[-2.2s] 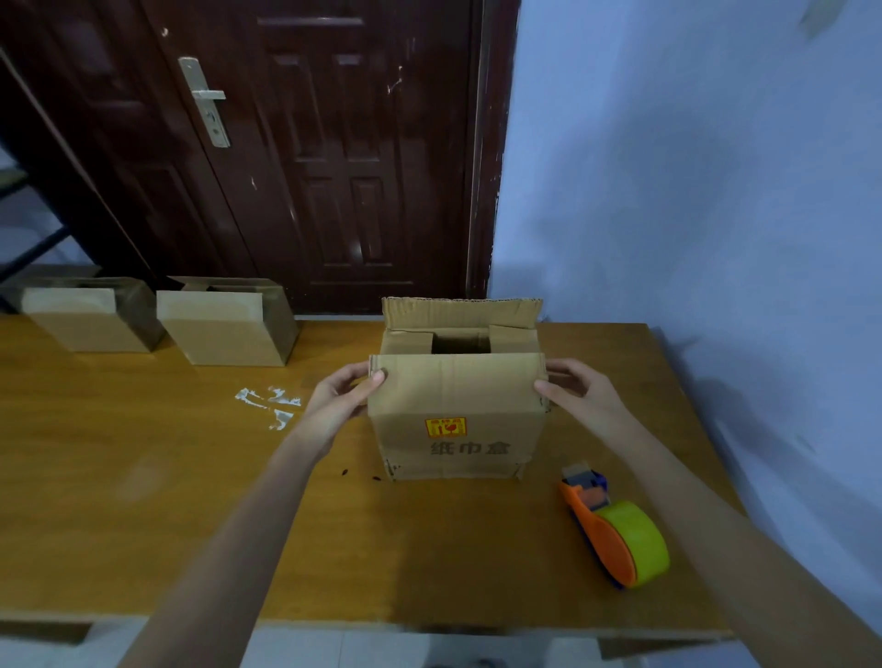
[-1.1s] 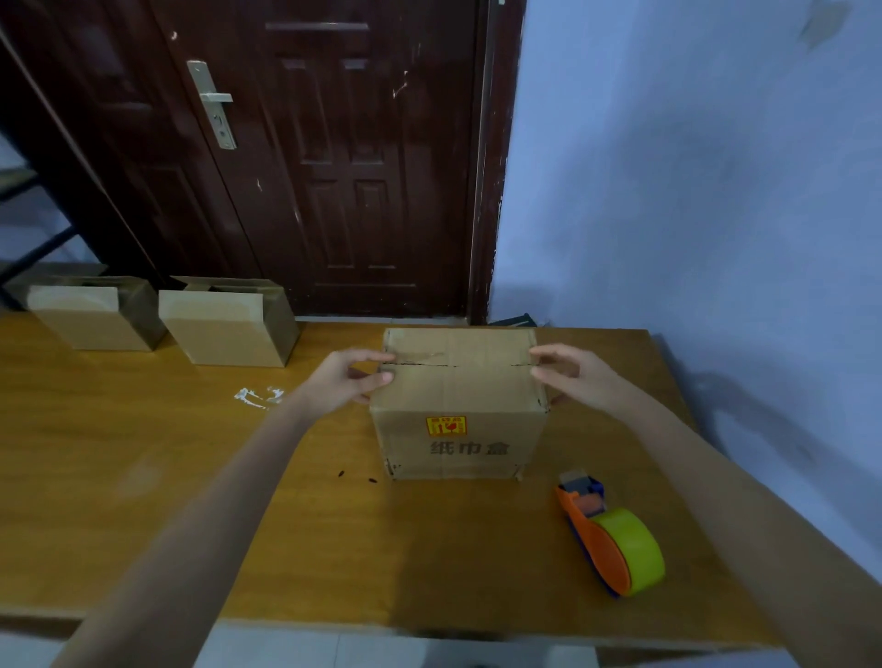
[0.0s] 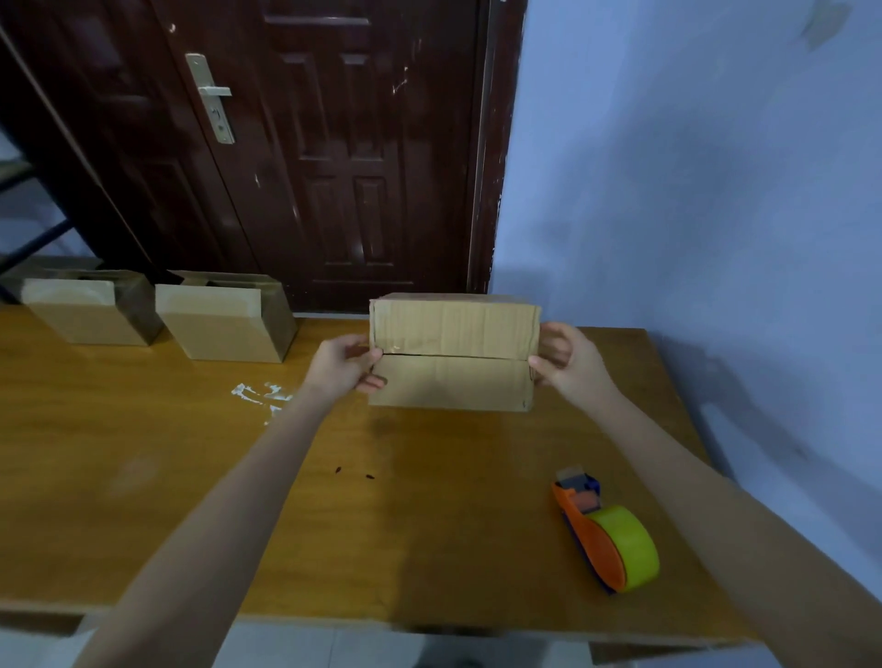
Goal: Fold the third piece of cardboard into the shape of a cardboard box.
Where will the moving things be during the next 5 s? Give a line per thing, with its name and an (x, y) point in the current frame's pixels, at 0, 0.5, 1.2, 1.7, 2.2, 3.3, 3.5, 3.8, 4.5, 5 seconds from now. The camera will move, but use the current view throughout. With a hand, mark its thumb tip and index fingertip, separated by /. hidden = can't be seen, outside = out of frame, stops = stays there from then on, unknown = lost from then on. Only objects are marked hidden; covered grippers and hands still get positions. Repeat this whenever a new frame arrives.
cardboard box with printed Chinese characters: (453, 353) (450, 411) (454, 391) (468, 450) stops
left hand: (379, 353)/(372, 340) (378, 451)/(374, 440) (388, 465)/(381, 457) (371, 516)/(383, 496) (365, 434)/(374, 431) (405, 438)/(410, 419) (422, 459)/(415, 422) (415, 457)/(414, 424) (376, 447)/(395, 429) (403, 446)/(400, 429)
right hand: (531, 363)/(538, 328) (518, 462)/(525, 430) (515, 444)/(533, 425) (521, 518)/(533, 460) (565, 450)/(551, 440) (550, 426)/(537, 424) (543, 431)/(535, 424) (533, 436)/(535, 427) (545, 433)/(539, 427) (538, 478)/(537, 441)

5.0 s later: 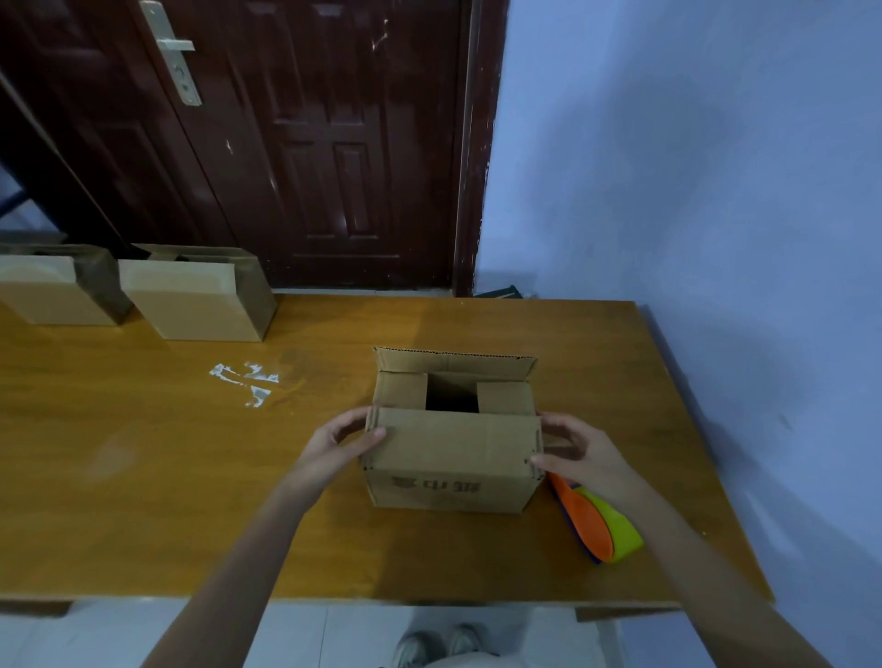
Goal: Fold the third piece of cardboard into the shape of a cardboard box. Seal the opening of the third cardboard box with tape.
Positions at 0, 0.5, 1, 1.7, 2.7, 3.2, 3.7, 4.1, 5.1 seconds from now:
orange and blue tape dispenser with yellow-green roll: (597, 519) (597, 519) (597, 519) (604, 500) (628, 490) (669, 357) (580, 292) (485, 308) (433, 330)
left hand: (390, 426)/(386, 408) (389, 433)/(365, 376) (395, 430)/(387, 372) (403, 419)/(407, 388) (433, 403)/(430, 365) (594, 417)/(606, 377) (547, 258)/(558, 264) (495, 205)/(517, 241) (407, 333)/(424, 354)
right hand: (529, 456)/(528, 418) (523, 460)/(556, 365) (531, 449)/(521, 413) (590, 529)/(617, 471) (611, 520)/(644, 489) (632, 360)/(660, 343) (518, 352)/(570, 242) (465, 342)/(489, 271) (460, 330)/(508, 312)

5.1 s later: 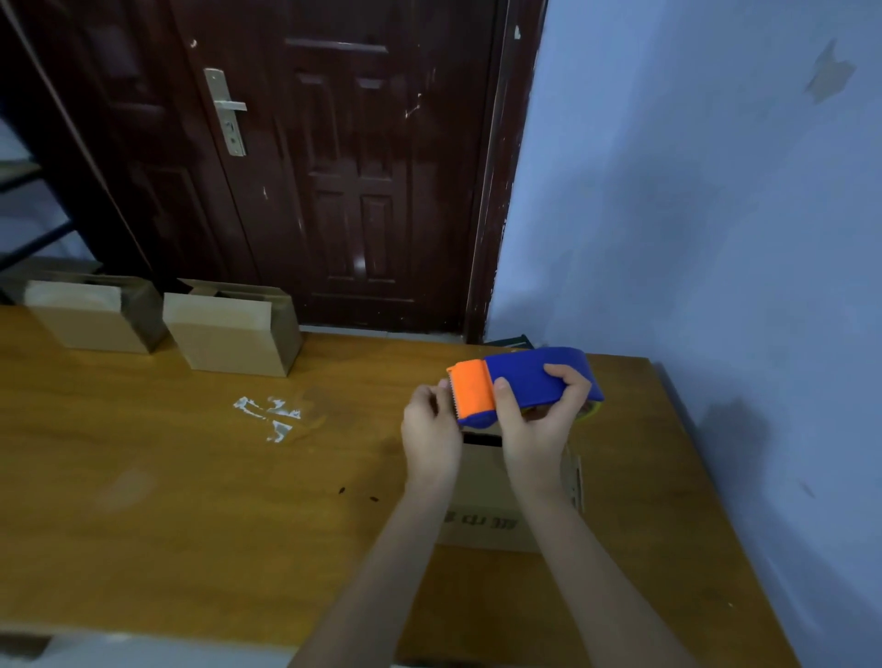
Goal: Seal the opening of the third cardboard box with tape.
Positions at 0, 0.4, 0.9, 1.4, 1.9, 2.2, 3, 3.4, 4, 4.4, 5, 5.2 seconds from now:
orange and blue tape dispenser with yellow-green roll: (525, 386) (508, 389) (559, 380) (556, 415) (548, 424) (543, 431) (539, 434) (540, 435) (541, 432) (547, 433) (627, 444) (612, 450)
left hand: (443, 379)/(457, 400) (428, 376)/(436, 401) (351, 392)/(351, 413) (372, 398)/(377, 417) (379, 399)/(378, 417) (378, 408)/(375, 428) (405, 437)/(389, 442) (410, 446)/(406, 448) (472, 459)/(446, 416) (465, 468)/(444, 424) (466, 472)/(451, 423) (459, 472)/(444, 421)
right hand: (496, 380)/(544, 365) (476, 382)/(525, 365) (518, 379)/(570, 354) (510, 417)/(548, 391) (505, 425)/(539, 401) (498, 435)/(530, 412) (490, 446)/(516, 423) (492, 444)/(518, 424) (493, 439)/(521, 416) (503, 436)/(534, 413) (586, 447)/(621, 424) (568, 453)/(601, 429)

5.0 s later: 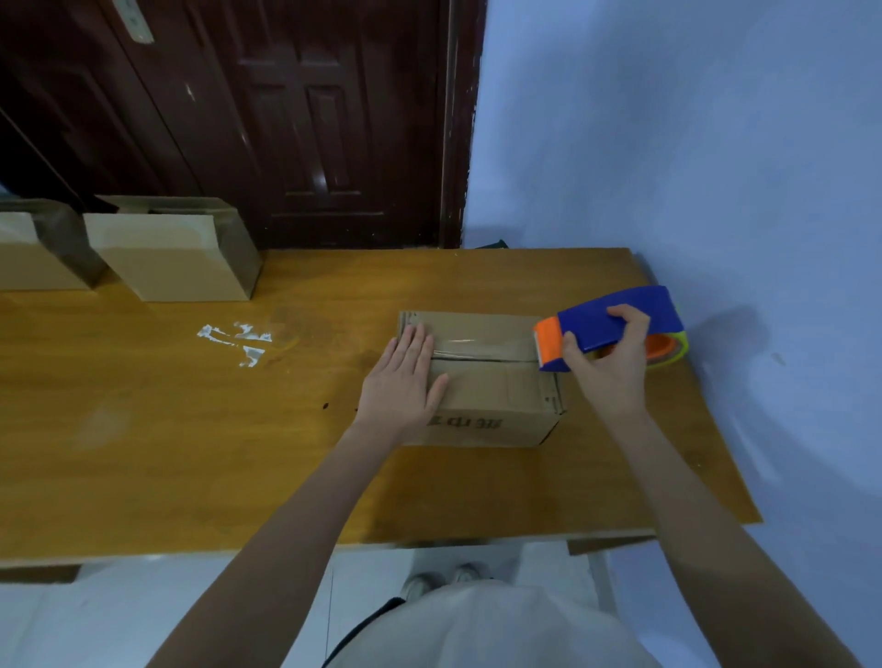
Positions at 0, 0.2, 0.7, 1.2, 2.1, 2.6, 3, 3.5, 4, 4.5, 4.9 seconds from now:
cardboard box with printed Chinese characters: (478, 380) (472, 381) (448, 380) (441, 377) (445, 377) (447, 375) (445, 373) (444, 372) (446, 371) (444, 370) (417, 369)
orange and blue tape dispenser with yellow-green roll: (611, 329) (596, 336) (562, 325) (555, 325) (587, 338) (588, 357) (585, 344) (590, 331) (614, 338) (593, 359) (560, 342)
left hand: (447, 372)/(428, 327) (440, 373)/(421, 326) (467, 377)/(456, 330) (496, 369)/(478, 326) (494, 367)/(485, 326) (497, 367)/(487, 326) (522, 366)/(505, 320) (521, 367)/(507, 323) (523, 367)/(509, 323) (524, 367)/(508, 321) (520, 362)/(495, 318)
right hand: (569, 336)/(605, 310) (551, 344)/(584, 317) (510, 349)/(527, 321) (505, 345)/(526, 318) (564, 326)/(602, 307) (563, 345)/(604, 334) (561, 335)/(603, 318) (552, 337)/(590, 305) (590, 333)/(629, 310) (569, 348)/(611, 335) (537, 336)/(573, 321)

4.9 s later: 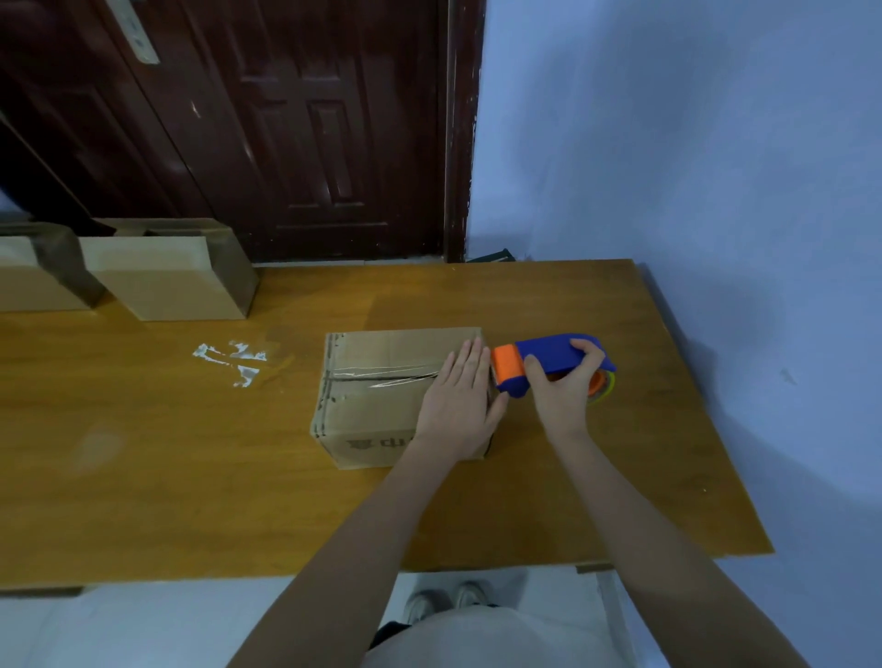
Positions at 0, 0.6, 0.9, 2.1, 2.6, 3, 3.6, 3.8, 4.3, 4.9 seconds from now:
orange and blue tape dispenser with yellow-green roll: (554, 364) (573, 348) (576, 345) (581, 359) (572, 363) (566, 366) (558, 369) (558, 366) (555, 364) (567, 397)
left hand: (511, 387)/(487, 340) (501, 386)/(489, 342) (502, 385)/(490, 341) (503, 387)/(490, 342) (504, 386)/(492, 341) (502, 388)/(490, 342) (505, 391)/(491, 342) (507, 391)/(504, 349) (504, 392)/(492, 346) (497, 381)/(485, 342)
right hand: (530, 358)/(568, 341) (557, 333)/(598, 308) (562, 328)/(604, 304) (572, 331)/(618, 333) unknown

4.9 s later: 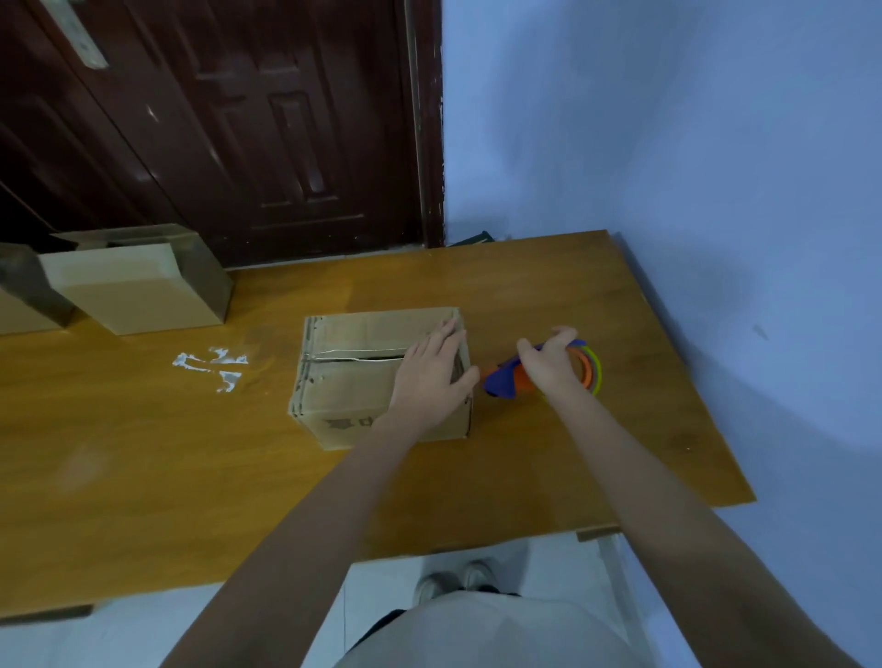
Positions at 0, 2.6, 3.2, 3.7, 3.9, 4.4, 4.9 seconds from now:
cardboard box with printed Chinese characters: (382, 376) (381, 375) (390, 379) (389, 379) (392, 378) (392, 377) (420, 369)
orange and blue tape dispenser with yellow-green roll: (546, 370) (584, 421) (576, 421) stops
left hand: (477, 361)/(462, 324) (534, 359)/(539, 364) (362, 370)/(348, 331) (356, 368)/(334, 331) (348, 366)/(322, 334) (348, 370)/(306, 342) (353, 359)/(322, 333)
right hand: (523, 341)/(549, 330) (577, 342)/(590, 369) (363, 384)/(369, 343) (416, 382)/(425, 338) (426, 378)/(437, 337) (439, 368)/(458, 325) (460, 370)/(502, 361)

